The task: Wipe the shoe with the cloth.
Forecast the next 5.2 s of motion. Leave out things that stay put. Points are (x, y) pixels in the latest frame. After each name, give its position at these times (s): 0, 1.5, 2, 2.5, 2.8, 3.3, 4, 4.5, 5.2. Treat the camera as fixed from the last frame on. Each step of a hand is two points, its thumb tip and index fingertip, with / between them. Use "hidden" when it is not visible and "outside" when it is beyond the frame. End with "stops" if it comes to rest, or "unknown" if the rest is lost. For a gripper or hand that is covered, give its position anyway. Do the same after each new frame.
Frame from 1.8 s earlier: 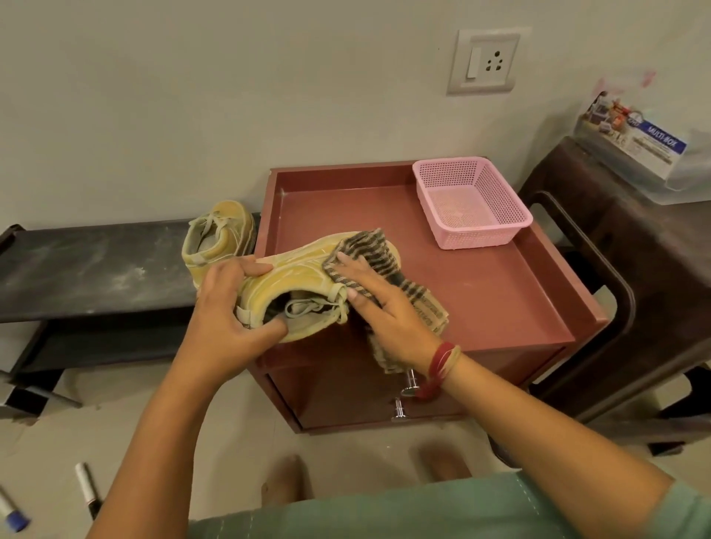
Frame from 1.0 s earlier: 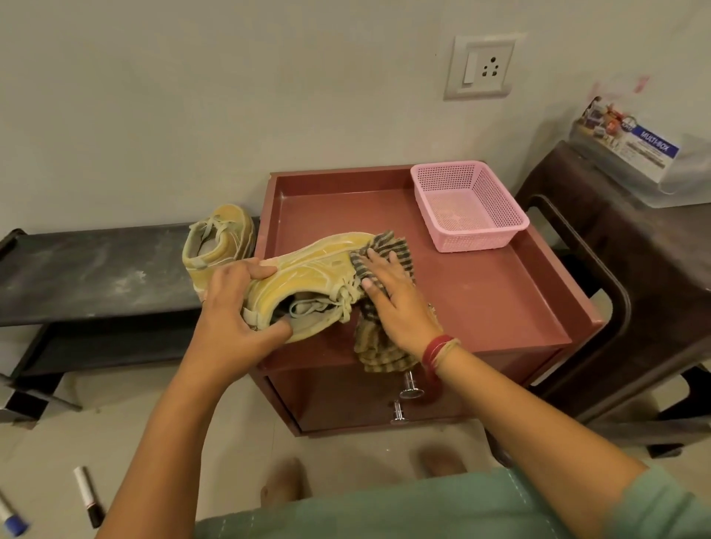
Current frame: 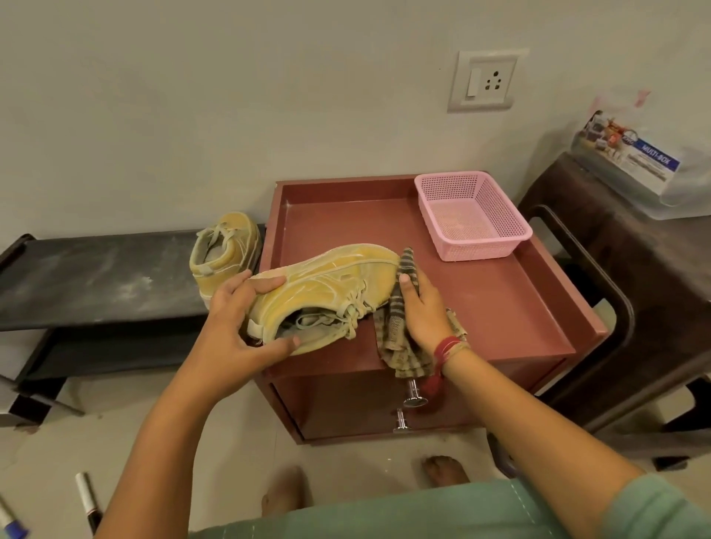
yellow sneaker: (327, 292) (333, 276) (324, 274) (318, 277) (320, 279) (325, 289) (324, 294) (315, 285) (314, 293)
striped cloth: (400, 315) (388, 304) (377, 300) (371, 307) (373, 311) (410, 300) (370, 302) (356, 303) (386, 306)
left hand: (300, 346)/(287, 278) (353, 298)/(275, 220) (341, 294)/(268, 221) (332, 299)/(261, 228) (333, 305)/(262, 237) (319, 309)/(263, 233) (331, 327)/(277, 258) (333, 327)/(286, 256) (300, 326)/(253, 256)
right hand: (399, 270)/(398, 251) (362, 259)/(346, 242) (345, 260)/(324, 239) (342, 278)/(322, 252) (352, 287)/(334, 252) (409, 249)/(391, 242) (347, 286)/(336, 257) (330, 314)/(314, 281) (374, 261)/(370, 239)

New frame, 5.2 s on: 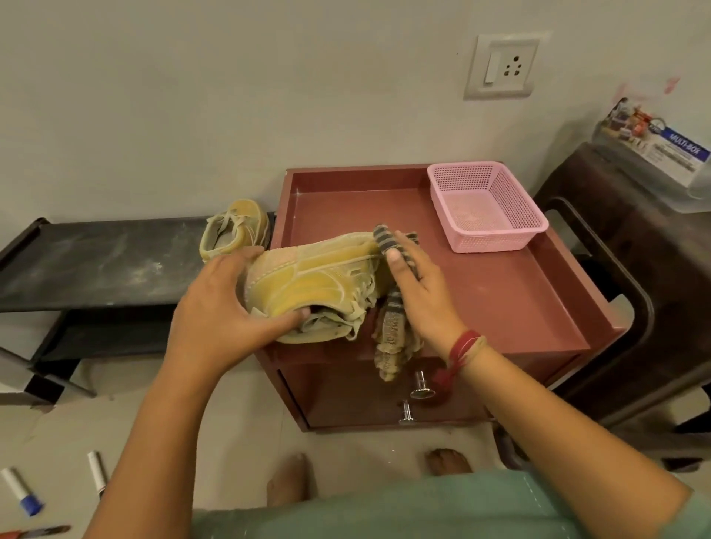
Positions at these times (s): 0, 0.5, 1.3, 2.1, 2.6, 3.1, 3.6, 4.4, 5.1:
striped cloth: (397, 295) (373, 297) (361, 303) (361, 302) (371, 301) (358, 294) (376, 293) (385, 298) (370, 301)
left hand: (309, 312)/(264, 241) (324, 305)/(278, 241) (319, 301)/(286, 247) (322, 305)/(287, 250) (335, 317)/(308, 279) (336, 324)/(291, 249) (342, 322)/(291, 250) (338, 309)/(312, 262) (333, 299)/(317, 262)
right hand: (385, 249)/(382, 226) (354, 286)/(341, 258) (337, 318)/(318, 280) (335, 294)/(320, 266) (343, 274)/(330, 252) (317, 294)/(305, 273) (343, 273)/(335, 252) (369, 268)/(367, 237) (352, 288)/(341, 254)

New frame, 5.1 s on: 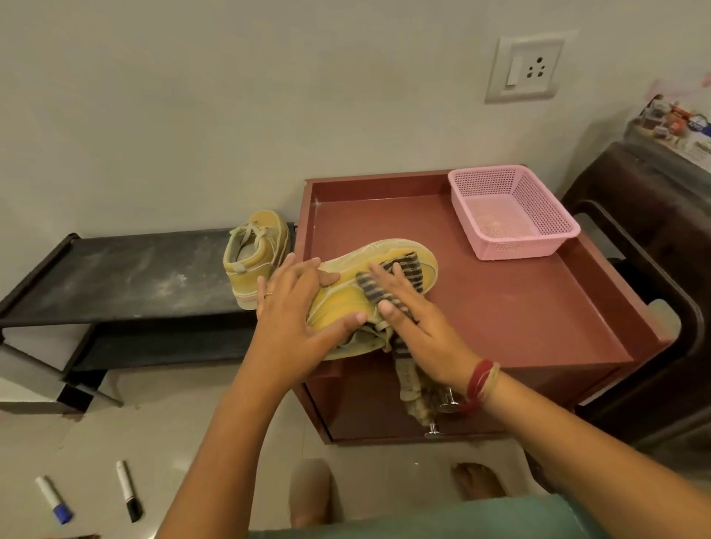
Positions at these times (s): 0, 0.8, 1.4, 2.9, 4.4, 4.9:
yellow sneaker: (351, 291) (341, 288) (347, 288) (365, 277) (349, 298) (342, 299)
striped cloth: (398, 313) (391, 314) (398, 318) (415, 306) (414, 312) (440, 318)
left hand: (362, 313)/(342, 274) (358, 313)/(337, 272) (349, 320)/(308, 261) (359, 317)/(337, 257) (315, 289)/(301, 287) (314, 289)/(303, 286)
right hand: (379, 301)/(367, 266) (367, 312)/(352, 277) (379, 302)/(364, 277) (405, 276)/(404, 253) (389, 288)/(388, 260) (424, 270)/(413, 264)

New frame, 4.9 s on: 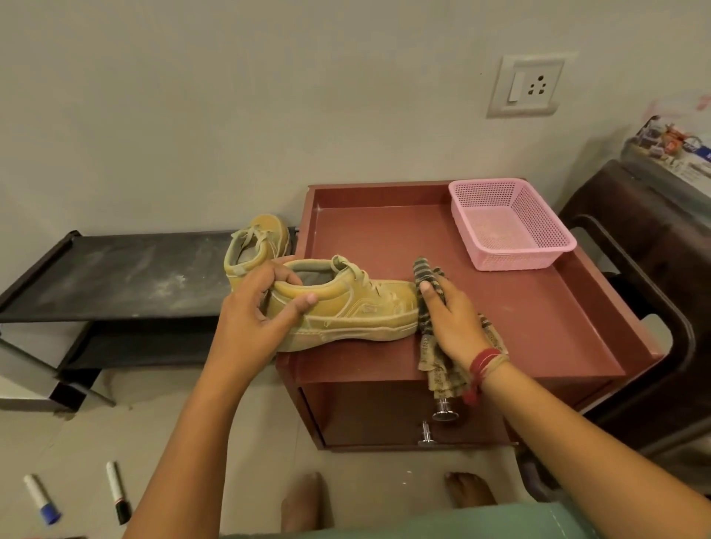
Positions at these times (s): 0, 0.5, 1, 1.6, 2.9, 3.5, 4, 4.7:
yellow sneaker: (342, 304) (344, 311) (353, 288) (405, 307) (362, 296) (360, 289) (334, 319) (372, 305)
striped cloth: (438, 327) (429, 320) (458, 291) (435, 248) (400, 251) (410, 270) (379, 281) (421, 286)
left hand: (315, 294)/(304, 291) (304, 279)/(279, 268) (335, 292)/(259, 228) (447, 321)/(392, 211) (388, 322)/(331, 235) (364, 318)/(304, 241) (358, 350)/(323, 269) (374, 346)/(344, 260)
right hand: (423, 279)/(412, 273) (389, 309)/(385, 280) (467, 261)/(456, 247) (402, 273)/(381, 225) (371, 267)/(346, 227) (391, 258)/(374, 233) (337, 301)/(318, 270) (393, 291)/(382, 260)

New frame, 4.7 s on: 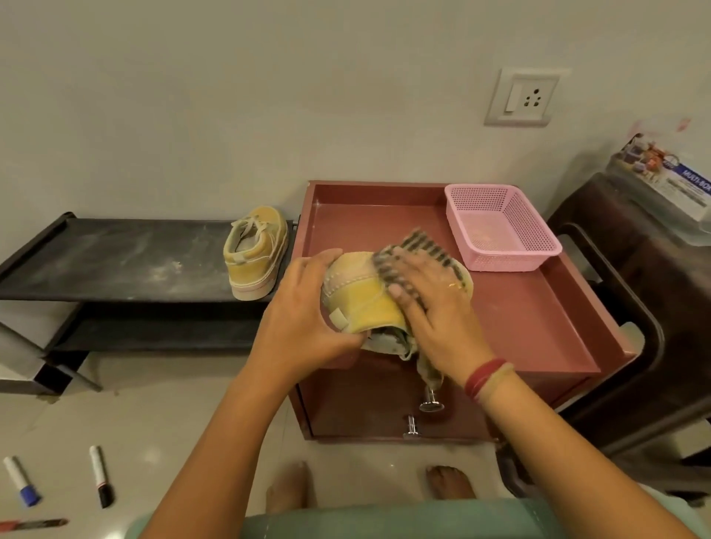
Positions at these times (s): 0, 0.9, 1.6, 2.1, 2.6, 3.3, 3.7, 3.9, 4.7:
yellow sneaker: (370, 295) (374, 296) (351, 300) (348, 294) (330, 313) (348, 296) stops
striped cloth: (418, 278) (428, 282) (401, 283) (388, 282) (364, 292) (389, 288) (404, 285) (397, 291) (410, 303)
left hand: (371, 332)/(345, 251) (358, 335)/(339, 254) (359, 335)/(327, 258) (353, 334)/(317, 250) (352, 327)/(318, 257) (360, 337)/(318, 252) (362, 340)/(319, 253) (365, 342)/(317, 252) (333, 341)/(317, 259)
right hand: (391, 281)/(381, 253) (402, 265)/(395, 237) (358, 281)/(348, 259) (363, 267)/(354, 238) (331, 298)/(313, 273) (368, 269)/(361, 240) (377, 265)/(372, 240) (377, 265)/(371, 237) (389, 263)/(387, 246)

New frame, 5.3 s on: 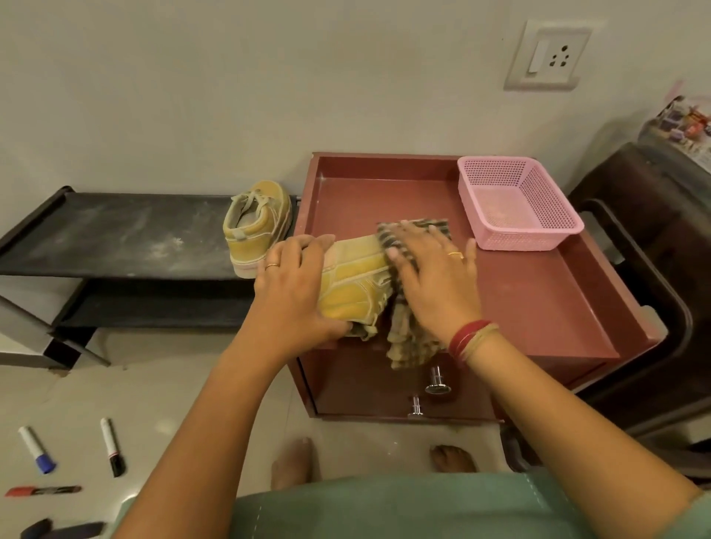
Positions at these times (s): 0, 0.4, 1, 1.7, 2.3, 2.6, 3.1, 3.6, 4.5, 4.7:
striped cloth: (411, 283) (413, 283) (422, 289) (429, 289) (427, 292) (429, 284) (422, 283) (422, 278) (426, 282) (444, 262)
left hand: (351, 325)/(332, 237) (351, 325)/(330, 239) (344, 326)/(325, 236) (383, 337)/(336, 244) (369, 333)/(346, 225) (372, 334)/(340, 226) (374, 320)/(334, 238) (372, 317)/(333, 234) (354, 320)/(326, 233) (333, 334)/(278, 218)
right hand: (391, 244)/(389, 221) (387, 240)/(382, 218) (403, 241)/(400, 218) (423, 231)/(411, 219) (405, 251)/(405, 225) (396, 265)/(391, 234) (393, 254)/(390, 226) (389, 270)/(385, 235) (415, 250)/(413, 225) (454, 224)/(445, 215)

